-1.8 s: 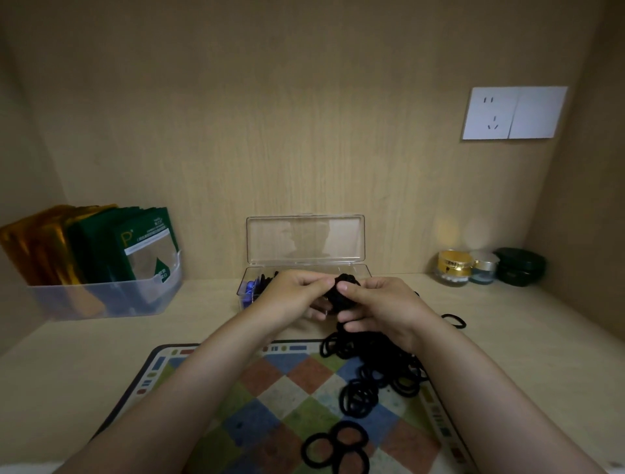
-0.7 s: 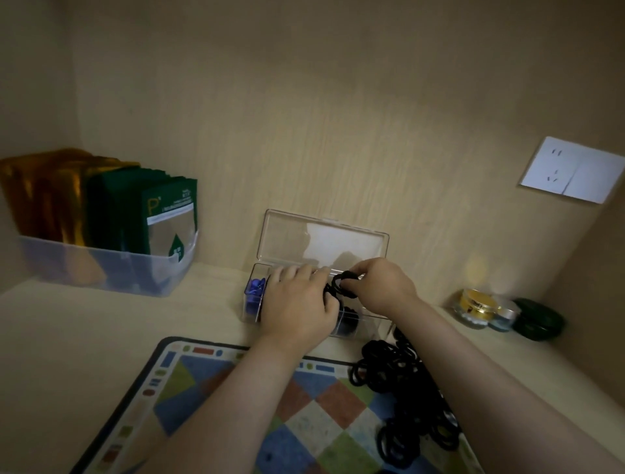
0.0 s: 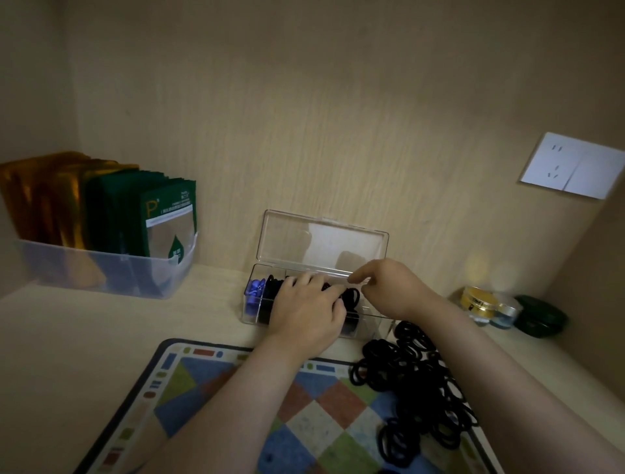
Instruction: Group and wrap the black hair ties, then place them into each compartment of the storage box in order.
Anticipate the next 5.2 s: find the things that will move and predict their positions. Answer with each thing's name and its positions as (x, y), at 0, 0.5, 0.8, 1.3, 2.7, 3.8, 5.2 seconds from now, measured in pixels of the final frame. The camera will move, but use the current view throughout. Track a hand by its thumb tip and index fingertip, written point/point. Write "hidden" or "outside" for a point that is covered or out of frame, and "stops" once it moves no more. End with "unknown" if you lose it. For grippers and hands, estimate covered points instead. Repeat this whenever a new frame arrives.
bundle of black hair ties: hidden hidden hidden (377, 360) (373, 334) (350, 333) (378, 322)
left hand: (339, 296)/(341, 285) (342, 299)/(341, 290) (344, 297)/(343, 284) (369, 349)/(371, 343) (368, 320)/(378, 329) (352, 334)/(358, 325) (373, 317)/(378, 301)
right hand: (371, 287)/(351, 280) (352, 303)/(351, 316) (380, 298)/(359, 285) (392, 348)/(389, 352) (379, 329)/(377, 338) (387, 315)/(384, 324) (380, 319)/(371, 322)

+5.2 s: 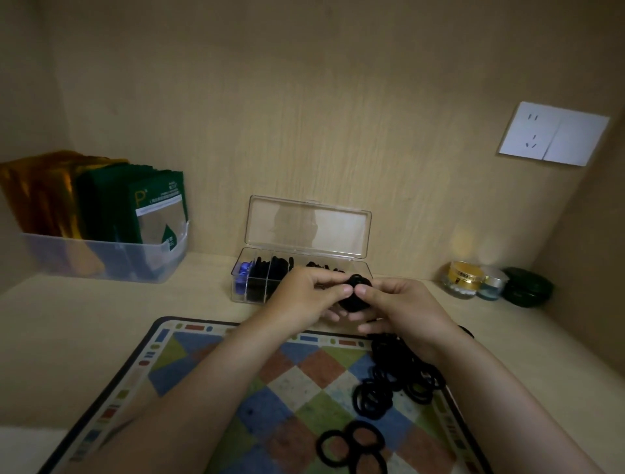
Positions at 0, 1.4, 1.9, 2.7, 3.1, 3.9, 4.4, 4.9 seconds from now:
bundle of black hair ties: hidden hidden hidden (396, 352) (375, 337) (362, 308) (337, 298) (353, 308)
left hand: (349, 289)/(355, 273) (341, 295)/(345, 265) (341, 295)/(343, 264) (391, 359)/(391, 345) (372, 342)/(376, 347) (363, 307)/(359, 316) (336, 296)/(338, 305) (353, 304)/(351, 309)
right hand: (356, 290)/(348, 294) (360, 277)/(344, 280) (354, 295)/(352, 305) (421, 348)/(390, 341) (377, 351)/(377, 347) (359, 307)/(366, 313) (360, 367)/(344, 348) (362, 303)/(356, 307)

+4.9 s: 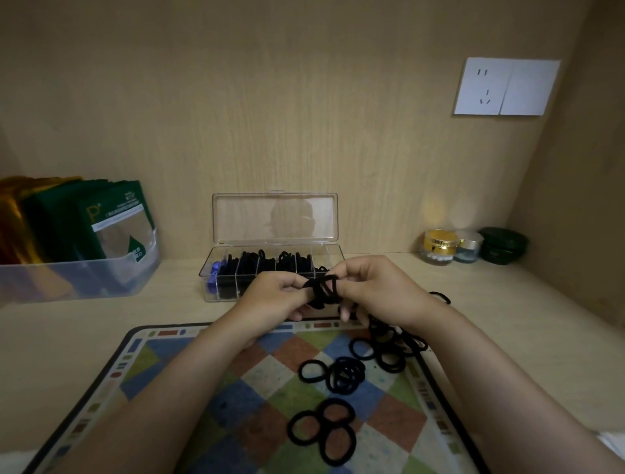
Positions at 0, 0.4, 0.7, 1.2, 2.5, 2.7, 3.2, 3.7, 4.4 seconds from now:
bundle of black hair ties: (320, 291) (328, 295) (315, 295) (311, 296) (322, 292) (320, 290) (318, 288) (322, 244) (320, 262)
black hair tie: (362, 348) (362, 348) (362, 348) (336, 331) hidden hidden hidden hidden hidden
left hand: (322, 287)/(321, 292) (334, 293)/(333, 295) (315, 298)/(317, 296) (309, 296)/(311, 295) (323, 287)/(329, 287) (319, 292)/(328, 281) (317, 281)/(315, 279) (291, 256)/(298, 235) (298, 276)/(297, 246)
right hand: (327, 284)/(322, 290) (329, 290)/(336, 276) (331, 306)/(328, 298) (329, 321)/(323, 322) (323, 286)/(322, 287) (321, 284)/(325, 280) (313, 293)/(311, 282) (319, 242)/(325, 243) (325, 254)/(329, 259)

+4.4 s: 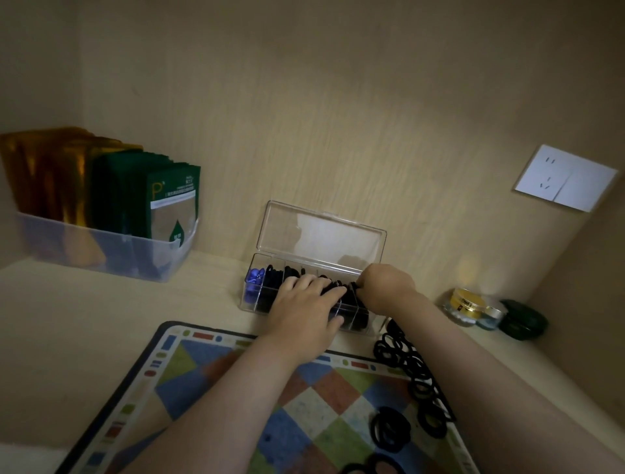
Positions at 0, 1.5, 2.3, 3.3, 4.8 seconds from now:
left hand: (345, 308)/(347, 275) (345, 309)/(347, 274) (345, 309)/(350, 274) (388, 346)/(395, 311) (385, 330)/(388, 325)
right hand: (363, 288)/(365, 294) (360, 283)/(363, 280) (360, 295)/(354, 286) (390, 330)/(392, 342) (384, 332)/(385, 338)

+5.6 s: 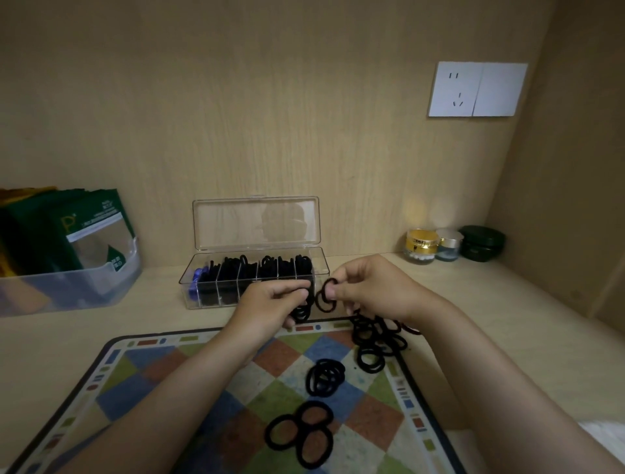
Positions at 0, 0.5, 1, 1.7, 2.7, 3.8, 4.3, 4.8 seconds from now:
bundle of black hair ties: (303, 303) (310, 302) (299, 303) (301, 307) (311, 292) (319, 260) (317, 265) (315, 273)
left hand: (305, 289)/(312, 278) (310, 295)/(318, 280) (301, 295)/(310, 278) (305, 296)/(312, 279) (308, 289)/(310, 272) (294, 282)/(293, 251) stops
right hand: (324, 291)/(327, 295) (311, 301)/(315, 290) (301, 357)/(302, 353) (319, 376)/(312, 366) (309, 287)/(306, 293) (315, 256)/(322, 268) (323, 261)/(326, 272) (315, 262)/(326, 283)

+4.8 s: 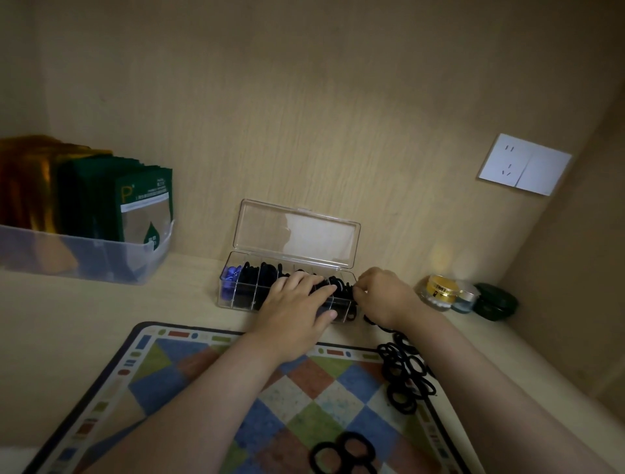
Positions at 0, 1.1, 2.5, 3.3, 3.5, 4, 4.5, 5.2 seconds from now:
bunch of black hair ties: (345, 455) (345, 455) outside (389, 400) (392, 394) (376, 357) (366, 344) (367, 332)
small cluster of black hair ties: (402, 396) (402, 396) (402, 396) (402, 396) (402, 396) (420, 384) (398, 350) hidden
left hand: (335, 305)/(337, 276) (336, 306)/(338, 277) (363, 459)/(372, 457) (400, 386)/(402, 385) (403, 385)/(399, 379) (383, 350)/(390, 347) (367, 336)/(386, 330) (376, 333)/(380, 331)
right hand: (353, 288)/(361, 311) (357, 294)/(346, 297) (388, 360)/(374, 351) (389, 367)/(378, 364) (388, 342)/(382, 343) (417, 375)/(400, 364) (398, 337)/(388, 338) (368, 325)/(364, 322)

